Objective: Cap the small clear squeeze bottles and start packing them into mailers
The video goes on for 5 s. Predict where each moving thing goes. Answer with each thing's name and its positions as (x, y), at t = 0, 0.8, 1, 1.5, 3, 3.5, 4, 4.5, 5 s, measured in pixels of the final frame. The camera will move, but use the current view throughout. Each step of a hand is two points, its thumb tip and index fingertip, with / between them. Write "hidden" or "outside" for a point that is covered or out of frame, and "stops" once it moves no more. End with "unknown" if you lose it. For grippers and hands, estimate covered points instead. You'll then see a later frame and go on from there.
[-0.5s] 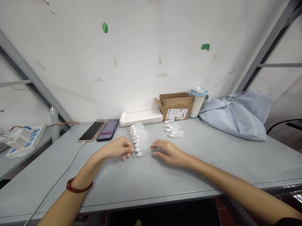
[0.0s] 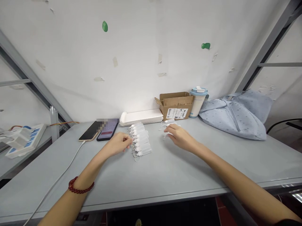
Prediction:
small clear squeeze bottle: (176, 136) (174, 138) (171, 137) (162, 133) (158, 142) (157, 144) (157, 144) (157, 145) (157, 147)
left hand: (134, 140)/(130, 147) (135, 136)/(131, 145) (137, 136)/(132, 145) (136, 133)/(135, 137) (142, 137)/(144, 140) (145, 141)/(145, 145) (146, 143)/(146, 149) (147, 144)/(146, 150) (148, 147)/(147, 153)
right hand: (169, 135)/(164, 134) (172, 140)/(172, 140) (169, 138)/(168, 139) (159, 132)/(157, 133) (157, 141)/(154, 144) (156, 144)/(153, 147) (156, 144)/(153, 147) (156, 144)/(153, 147) (155, 148)/(151, 150)

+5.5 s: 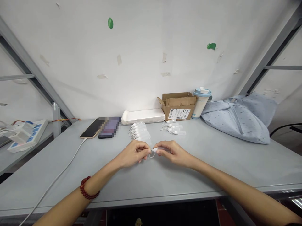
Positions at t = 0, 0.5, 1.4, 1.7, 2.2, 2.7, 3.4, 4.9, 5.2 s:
small clear squeeze bottle: (160, 149) (159, 149) (157, 149) (160, 147) (157, 152) (150, 156) stops
small clear squeeze bottle: (180, 133) (180, 133) (180, 133) (180, 133) (180, 133) (180, 133) (180, 133) (174, 136) (166, 144)
left hand: (152, 151)/(150, 157) (151, 149)/(149, 156) (149, 150)/(145, 155) (147, 144)/(143, 152) (146, 155)/(145, 159) (140, 158)/(138, 163) (140, 158)/(133, 163) (144, 143)/(140, 151) (146, 141)/(147, 143)
right hand: (157, 151)/(153, 152) (156, 151)/(152, 152) (155, 150)/(151, 151) (157, 148)/(154, 150) (154, 155)/(151, 152) (155, 159)/(155, 155) (156, 156)/(155, 152) (170, 137)/(171, 138) (162, 144)/(161, 147)

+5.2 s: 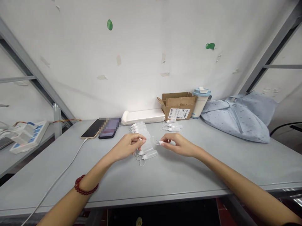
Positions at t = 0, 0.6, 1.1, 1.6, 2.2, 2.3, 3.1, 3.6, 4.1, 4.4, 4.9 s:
small clear squeeze bottle: (166, 143) (163, 151) (162, 149) (162, 151) (162, 152) (162, 151) (159, 145) (159, 146) (159, 146) (159, 145) (158, 148)
left hand: (146, 140)/(147, 142) (149, 144)/(150, 148) (152, 147)/(151, 152) (152, 149)/(151, 153) (155, 153)/(153, 158) (155, 152)/(153, 157) (151, 146)/(149, 150) (151, 147)/(149, 151) (151, 147)/(149, 151) (148, 141)/(147, 151) (150, 150)/(148, 155)
right hand: (162, 143)/(161, 146) (159, 152)/(158, 154) (159, 152)/(157, 153) (159, 153)/(157, 154) (159, 155)/(158, 156) (159, 154)/(158, 155) (160, 145)/(160, 151) (159, 146)/(161, 153) (159, 146)/(161, 152) (160, 145)/(158, 148) (158, 147)/(157, 151)

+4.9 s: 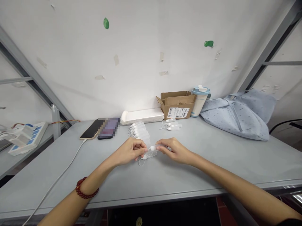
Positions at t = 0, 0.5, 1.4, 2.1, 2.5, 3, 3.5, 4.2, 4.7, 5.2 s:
small clear squeeze bottle: (157, 148) (156, 149) (148, 151) stops
small clear squeeze bottle: (173, 128) (173, 128) (173, 128) (173, 128) (173, 129) (173, 130) (169, 136) (161, 163) (163, 156) (161, 147)
left hand: (149, 150)/(147, 155) (149, 151)/(146, 157) (142, 154)/(134, 160) (140, 146)/(132, 156) (138, 141)/(133, 149) (147, 147)/(149, 144) (149, 152)/(153, 144) (149, 152)/(149, 149) (146, 144)/(146, 146) (147, 146)/(150, 145)
right hand: (157, 147)/(156, 151) (155, 149)/(154, 152) (156, 150)/(155, 149) (164, 135)/(162, 136) (175, 131)/(171, 129) (175, 132)/(173, 130) (168, 138)/(168, 136) (163, 167)/(160, 163) (163, 158)/(161, 156) (161, 150)/(160, 150)

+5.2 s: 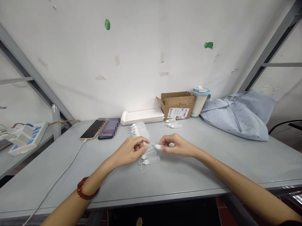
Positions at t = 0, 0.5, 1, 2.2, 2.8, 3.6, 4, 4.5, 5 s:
small clear squeeze bottle: (161, 148) (163, 143) (163, 139) (160, 145) (159, 150) (159, 149) (159, 149) (159, 150) (154, 148)
left hand: (148, 146)/(151, 146) (148, 144)/(147, 141) (148, 143)/(148, 148) (150, 149)/(150, 152) (151, 154)/(152, 158) (152, 147)/(149, 157) (152, 151)/(150, 156) (154, 153)/(150, 159) (147, 152)/(143, 156)
right hand: (161, 150)/(161, 150) (163, 142)/(161, 144) (162, 137)/(160, 142) (159, 143)/(158, 148) (158, 148)/(157, 153) (158, 144)/(158, 152) (158, 143)/(159, 151) (157, 147)/(158, 154) (157, 147)/(155, 148)

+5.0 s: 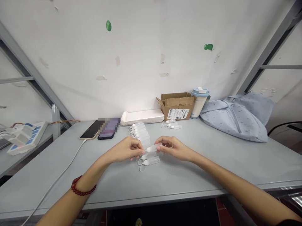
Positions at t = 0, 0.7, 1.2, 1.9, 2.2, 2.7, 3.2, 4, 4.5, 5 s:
small clear squeeze bottle: (154, 148) (149, 150) (148, 151) (148, 151) (148, 151) (148, 151) (148, 151) (148, 151) hidden hidden
small clear squeeze bottle: (176, 127) (176, 127) (176, 127) (175, 127) (176, 128) (173, 133) (165, 142) (163, 148) (162, 151) (162, 151)
left hand: (147, 152)/(143, 157) (142, 154)/(134, 159) (140, 147)/(133, 155) (137, 138)/(129, 144) (137, 139)/(129, 144) (138, 138)/(131, 145) (145, 139)/(145, 141) (148, 145)/(149, 146) (150, 148)/(153, 153) (151, 149)/(153, 153)
right hand: (157, 148)/(155, 148) (156, 152)/(154, 149) (159, 145)/(157, 143) (175, 131)/(173, 127) (176, 130)/(174, 128) (170, 133)/(170, 134) (162, 139)/(162, 145) (159, 146)/(162, 154) (158, 149)/(160, 157) (158, 150)/(160, 158)

